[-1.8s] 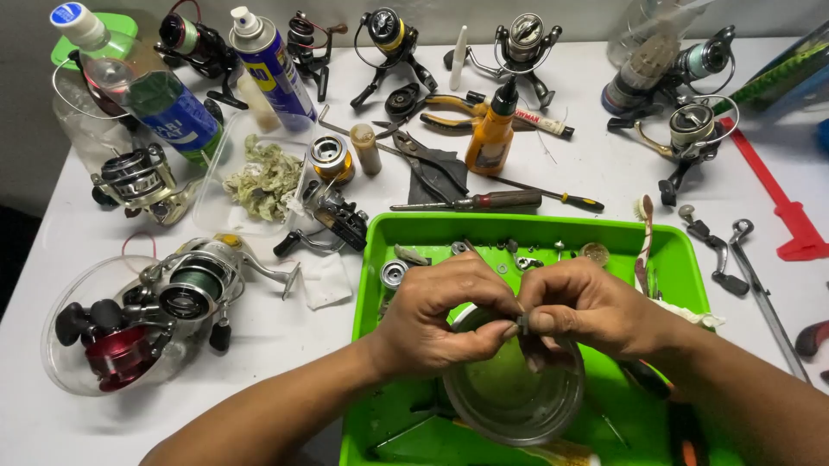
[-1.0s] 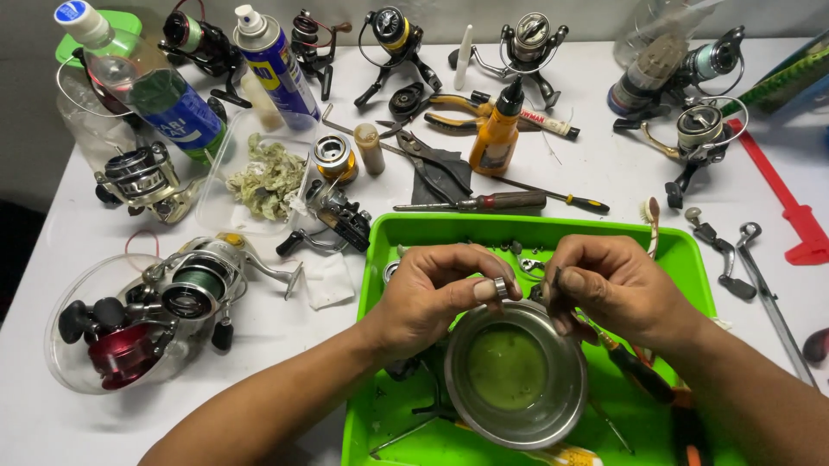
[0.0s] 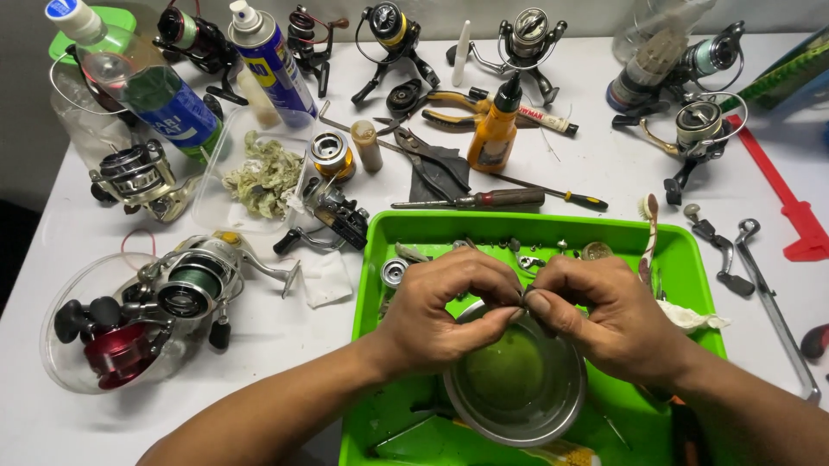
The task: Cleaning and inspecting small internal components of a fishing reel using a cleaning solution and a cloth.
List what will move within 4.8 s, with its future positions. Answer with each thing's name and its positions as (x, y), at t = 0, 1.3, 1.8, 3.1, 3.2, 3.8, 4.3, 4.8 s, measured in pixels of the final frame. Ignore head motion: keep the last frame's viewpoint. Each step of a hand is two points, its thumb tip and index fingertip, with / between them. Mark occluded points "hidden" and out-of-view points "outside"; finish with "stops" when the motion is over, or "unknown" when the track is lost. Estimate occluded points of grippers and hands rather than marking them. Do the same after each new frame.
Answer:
small silver metal ring: (521, 308) (522, 313) (524, 312) hidden hidden (511, 291) stops
left hand: (519, 310)/(512, 301) (517, 312)/(513, 305) (515, 313)/(515, 301) (518, 309)/(516, 298) (518, 311)/(517, 300) (505, 302)/(503, 291) (519, 313)/(516, 302) (521, 328)/(522, 320)
right hand: (532, 300)/(539, 316) (528, 302)/(513, 323) (528, 303)/(515, 320) (527, 290)/(523, 327) (526, 293)/(519, 329) (545, 282)/(549, 318) (527, 308)/(547, 341) (530, 331)/(537, 352)

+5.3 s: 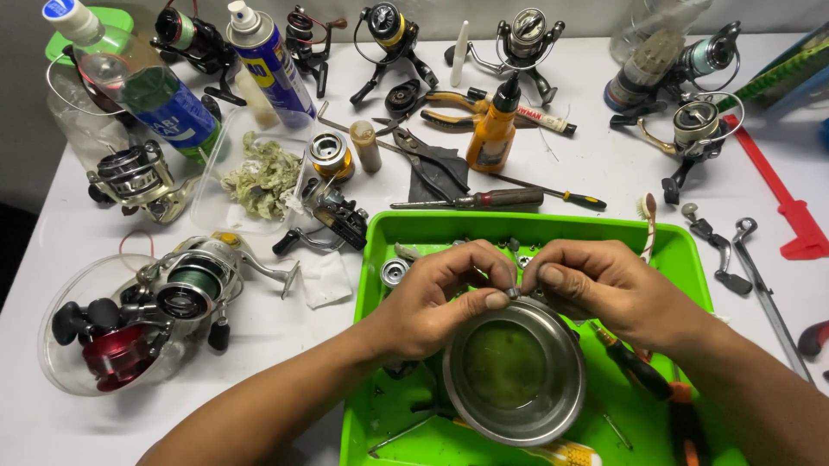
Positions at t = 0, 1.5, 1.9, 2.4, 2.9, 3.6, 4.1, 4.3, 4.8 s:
small silver metal ring: (512, 294) (520, 336) (518, 337) (523, 337) (532, 318) (530, 333) (528, 317) (519, 309) (510, 327)
small dark gray sandpaper scrap: (536, 287) (528, 331) (526, 333) (527, 334) (537, 314) (534, 326) (531, 307) (540, 292) (516, 319)
left hand: (503, 296)/(505, 290) (522, 333)/(527, 321) (523, 331)/(528, 322) (526, 333)/(529, 326) (523, 331)/(523, 317) (525, 336)/(528, 324) (520, 326)/(521, 318) (516, 318)/(516, 303) (519, 332)/(523, 316)
right hand: (545, 274)/(527, 293) (524, 340)/(535, 330) (523, 348)/(531, 330) (528, 346)/(533, 327) (546, 319)/(552, 312) (529, 347)/(556, 335) (537, 317)/(547, 311) (550, 299)/(560, 297) (518, 330)/(524, 316)

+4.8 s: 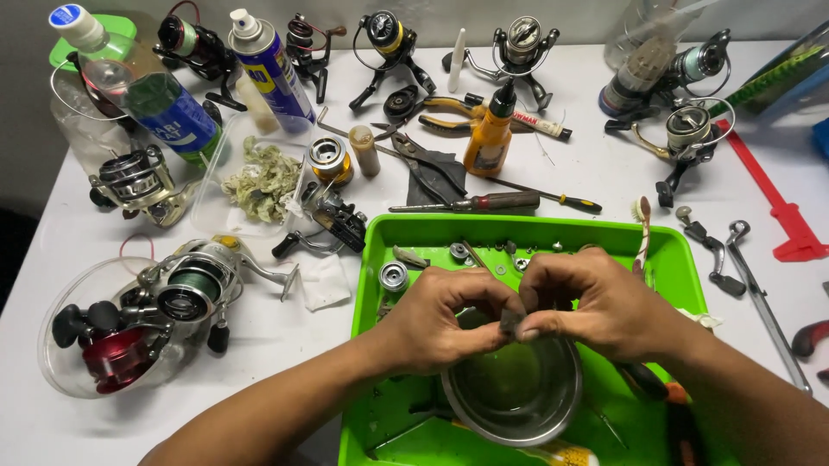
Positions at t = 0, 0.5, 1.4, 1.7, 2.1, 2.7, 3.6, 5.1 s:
small silver metal ring: (506, 328) (513, 332) (514, 309) (512, 300) (515, 296) (511, 290) (516, 303) (517, 305)
small dark gray sandpaper scrap: (513, 320) (514, 318) (540, 259) (528, 294) (556, 271) (526, 287) (522, 304) (522, 304)
left hand: (516, 332)/(519, 317) (515, 331)/(516, 320) (515, 324)/(508, 309) (513, 321)/(494, 306) (506, 307)/(508, 296) (500, 297)/(508, 283) (516, 309)/(510, 304) (513, 308)/(509, 307)
right hand: (515, 330)/(520, 317) (517, 323)/(522, 314) (546, 275)/(551, 273) (543, 286)/(526, 288) (558, 265)/(560, 302) (536, 290)/(526, 288) (523, 310)/(533, 310) (523, 308)/(537, 313)

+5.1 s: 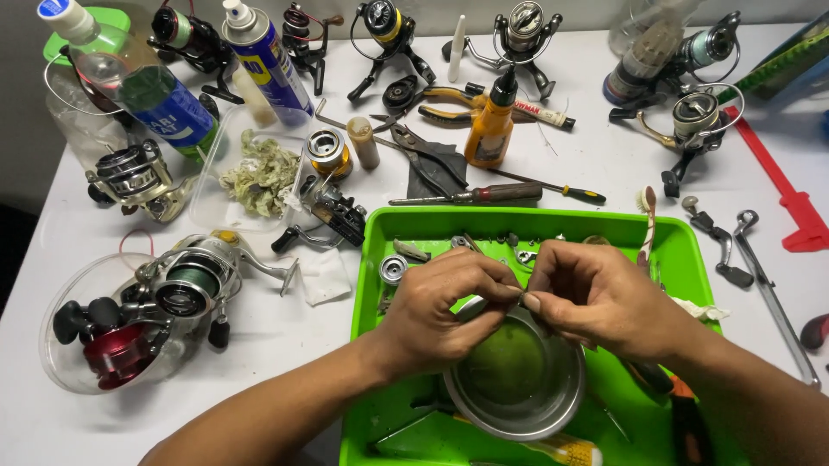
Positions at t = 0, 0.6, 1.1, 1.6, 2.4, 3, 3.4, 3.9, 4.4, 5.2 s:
left hand: (514, 301)/(510, 300) (513, 300)/(507, 302) (514, 302)/(506, 303) (513, 302)/(505, 303) (505, 296)/(507, 281) (508, 298)/(511, 291) (507, 295)/(508, 284) (506, 300)/(510, 286) (511, 305)/(517, 296) (513, 306)/(517, 300)
right hand: (525, 302)/(539, 306) (522, 303)/(539, 307) (523, 302)/(538, 306) (524, 300)/(537, 307) (532, 290)/(538, 295) (524, 300)/(522, 306) (533, 292)/(541, 302) (522, 300)/(514, 313) (520, 312)/(520, 323) (526, 317)/(530, 324)

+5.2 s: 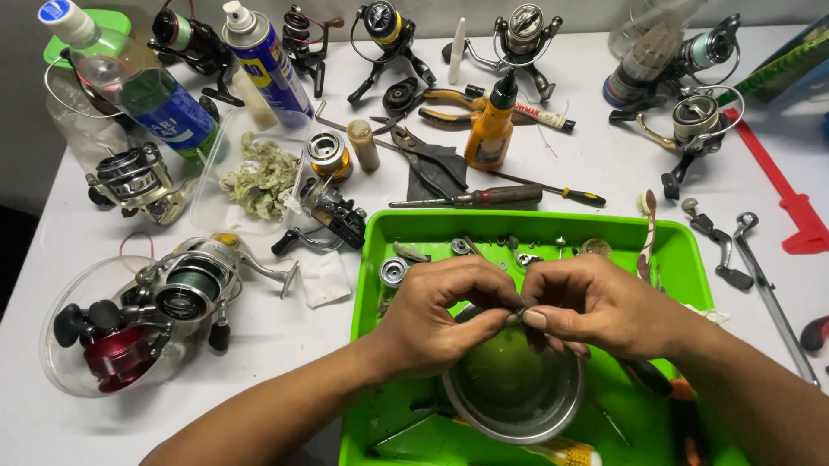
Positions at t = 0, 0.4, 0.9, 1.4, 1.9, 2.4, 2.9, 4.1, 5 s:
left hand: (513, 310)/(517, 303) (512, 311)/(518, 307) (512, 313)/(520, 307) (509, 302)/(509, 293) (508, 306)/(513, 303) (508, 307)/(515, 301) (504, 310)/(504, 312) stops
right hand: (526, 320)/(530, 327) (523, 320)/(531, 330) (525, 321)/(532, 326) (531, 307)/(544, 315) (522, 313)/(530, 325) (520, 312)/(528, 327) stops

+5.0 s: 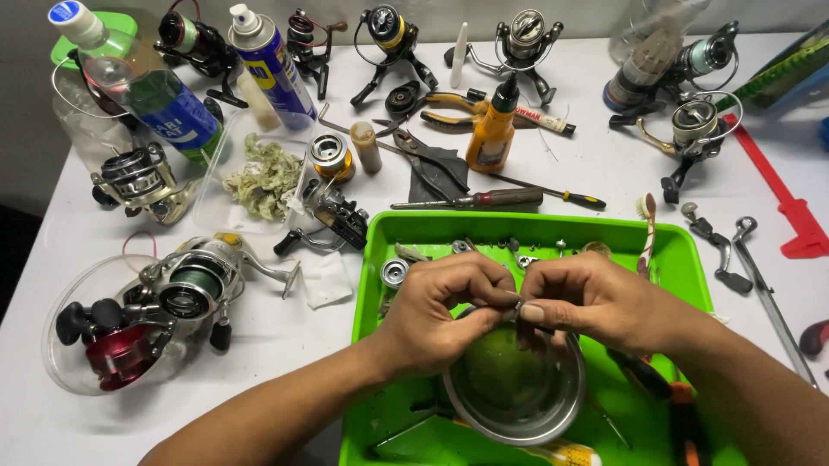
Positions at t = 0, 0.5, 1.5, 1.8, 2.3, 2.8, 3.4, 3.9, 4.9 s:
small silver metal ring: (517, 308) (504, 283) (503, 268) (510, 280) (516, 292) (516, 306) (517, 297) (516, 290) hidden
small dark gray sandpaper scrap: (522, 307) (533, 290) (538, 260) (529, 271) (521, 288) (521, 300) (521, 289) (521, 288) (524, 294)
left hand: (508, 308)/(502, 310) (500, 292)/(497, 277) (503, 280)/(510, 255) (509, 295)/(512, 267) (515, 298)/(520, 271) (512, 300)/(520, 279) (519, 306)/(525, 271) (516, 297)/(523, 271) (510, 289)/(519, 277)
right hand: (522, 314)/(525, 328) (539, 285)/(539, 299) (544, 260)/(548, 275) (536, 273)/(538, 290) (522, 283)/(526, 307) (518, 296)/(527, 311) (525, 288)/(529, 305) (519, 288)/(524, 306) (526, 296)/(526, 314)

